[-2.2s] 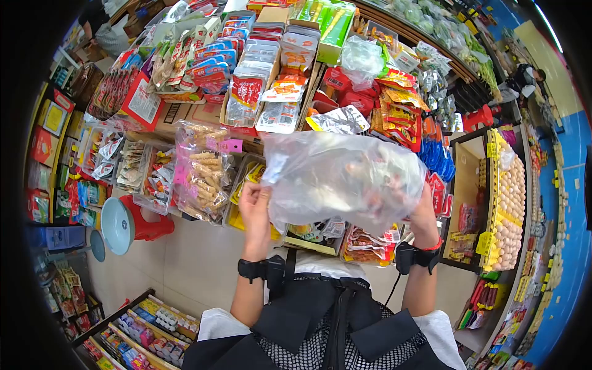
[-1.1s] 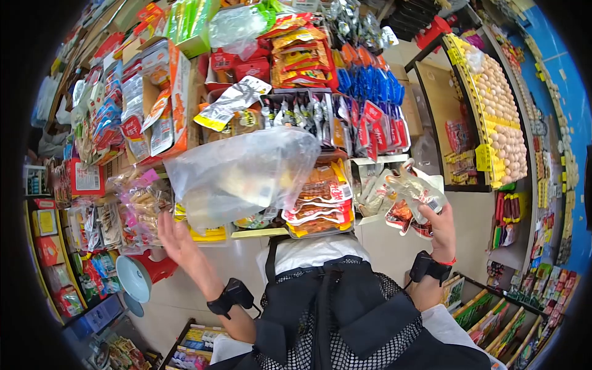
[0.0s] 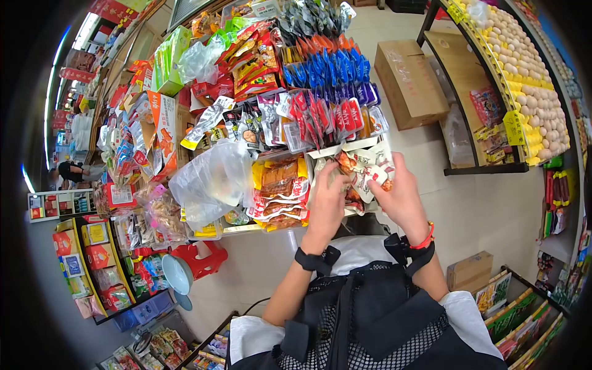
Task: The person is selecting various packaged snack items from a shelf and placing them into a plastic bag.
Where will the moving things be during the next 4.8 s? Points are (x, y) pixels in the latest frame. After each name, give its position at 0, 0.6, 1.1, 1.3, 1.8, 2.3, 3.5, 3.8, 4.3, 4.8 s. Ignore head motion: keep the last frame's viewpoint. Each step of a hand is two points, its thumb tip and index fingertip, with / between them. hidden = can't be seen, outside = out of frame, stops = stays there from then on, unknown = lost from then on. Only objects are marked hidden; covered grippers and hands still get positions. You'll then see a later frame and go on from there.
translucent plastic bag: (213, 181) (213, 181) (213, 181) (213, 181) (213, 181) (213, 181) (212, 193) (211, 191) (216, 192) (222, 199)
bunch of white and red snack packets: (364, 170) (353, 173) (351, 171) (349, 170) (350, 173) (345, 176) (340, 178) stops
small bunch of white snack packets: (223, 182) (223, 182) (223, 182) (223, 182) (223, 182) (223, 182) (213, 188) (211, 190) (236, 160) (322, 189)
left hand: (346, 193)/(348, 181) (355, 205)/(350, 182) (343, 203)/(344, 184) (344, 202)/(344, 184) (341, 202)/(342, 182) (339, 208)/(340, 194) (194, 221)/(186, 213) (192, 219)/(185, 212) (180, 223)/(176, 214) (175, 216)/(173, 209)
right hand: (370, 182)/(383, 162) (372, 180)/(380, 164) (367, 181)/(374, 162) (367, 191)/(371, 175) (377, 189)/(378, 177) (367, 185)/(370, 172) (219, 194)/(216, 183) (218, 199)/(214, 183) (234, 168)/(239, 164) (328, 198)/(340, 193)

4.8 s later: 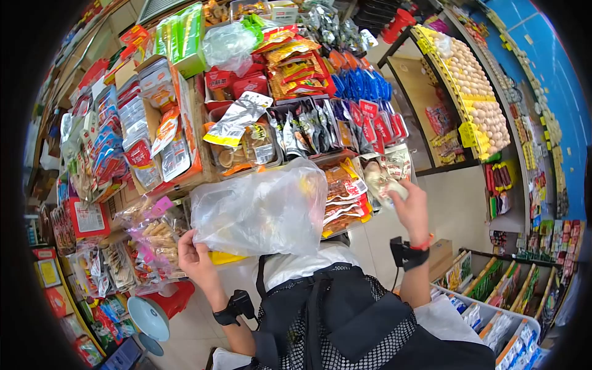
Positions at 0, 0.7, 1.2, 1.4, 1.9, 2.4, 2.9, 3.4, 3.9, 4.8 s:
translucent plastic bag: (261, 211) (264, 223) (286, 261) (261, 324) (198, 353) (184, 353) (140, 335) (139, 313) (149, 310) (149, 310)
small bunch of white snack packets: (383, 184) (395, 187) hidden hidden hidden hidden hidden hidden hidden hidden
left hand: (199, 239)/(194, 230) (230, 287)/(220, 278) (275, 333)/(268, 325) (253, 350)/(236, 343) outside (186, 369)/(185, 368) (140, 352)/(140, 351) (142, 334)/(135, 329) (163, 341)/(161, 336) (185, 346)/(186, 343)
right hand: (394, 190)/(399, 185) (397, 195)/(404, 183) (326, 289)/(321, 277) (259, 346)/(254, 345) outside (242, 301)/(247, 300) (178, 308)/(179, 307) (203, 339)/(206, 335) (204, 347)/(206, 344) (253, 358)/(252, 357)

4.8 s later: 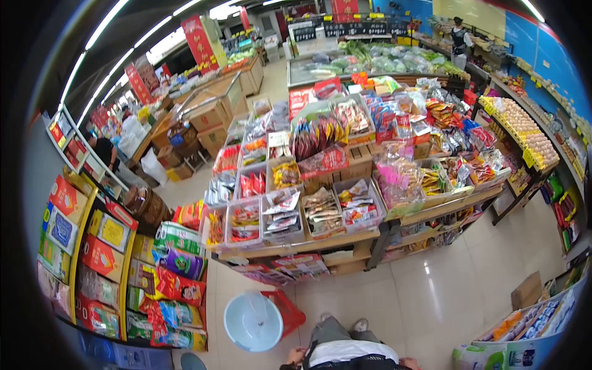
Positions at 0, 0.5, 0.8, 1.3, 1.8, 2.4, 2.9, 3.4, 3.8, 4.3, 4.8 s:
left hand: (305, 350)/(306, 349) (307, 333)/(309, 335) (303, 297)/(305, 296) (319, 345)/(322, 345) (316, 329)/(318, 328) (304, 331)/(307, 331) (287, 321)/(290, 322) stops
right hand: (399, 355)/(396, 357) (402, 325)/(399, 326) (403, 309)/(400, 311) (413, 305)/(410, 308) (410, 305)/(407, 306) (403, 302)/(400, 306) (384, 309)/(382, 311) (378, 317)/(375, 318) stops

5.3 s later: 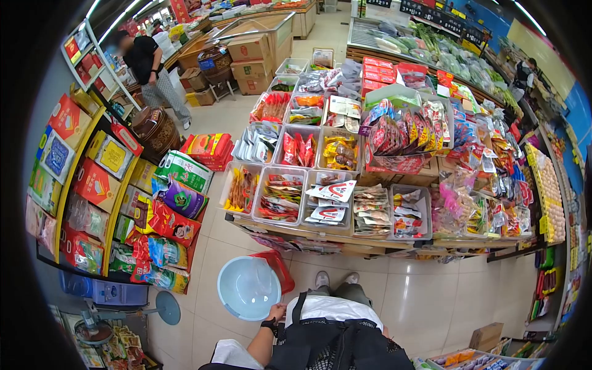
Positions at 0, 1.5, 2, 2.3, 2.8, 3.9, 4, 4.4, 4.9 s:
left hand: (286, 306)/(287, 306) (285, 306)/(287, 306) (287, 305)/(289, 305) (285, 304)/(287, 304) (283, 304)/(286, 303) (298, 317)/(300, 316) (300, 315)/(302, 314) (294, 315)/(296, 314) (288, 309)/(291, 309)
right hand: (375, 323)/(374, 322) (375, 323)/(373, 322) (377, 323)/(374, 323) (378, 322)/(373, 323) (376, 324)/(371, 325) (387, 330)/(384, 331) (388, 328)/(384, 328) (393, 325)/(389, 324) (387, 319)/(383, 319)

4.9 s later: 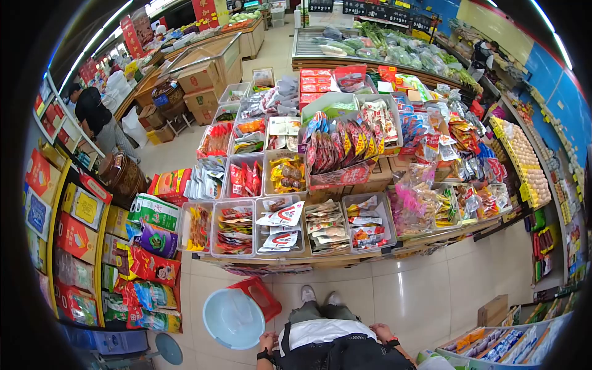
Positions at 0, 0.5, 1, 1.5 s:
left hand: (272, 334)/(275, 333) (267, 322)/(270, 321) (270, 320)/(273, 320) (281, 318)/(285, 318)

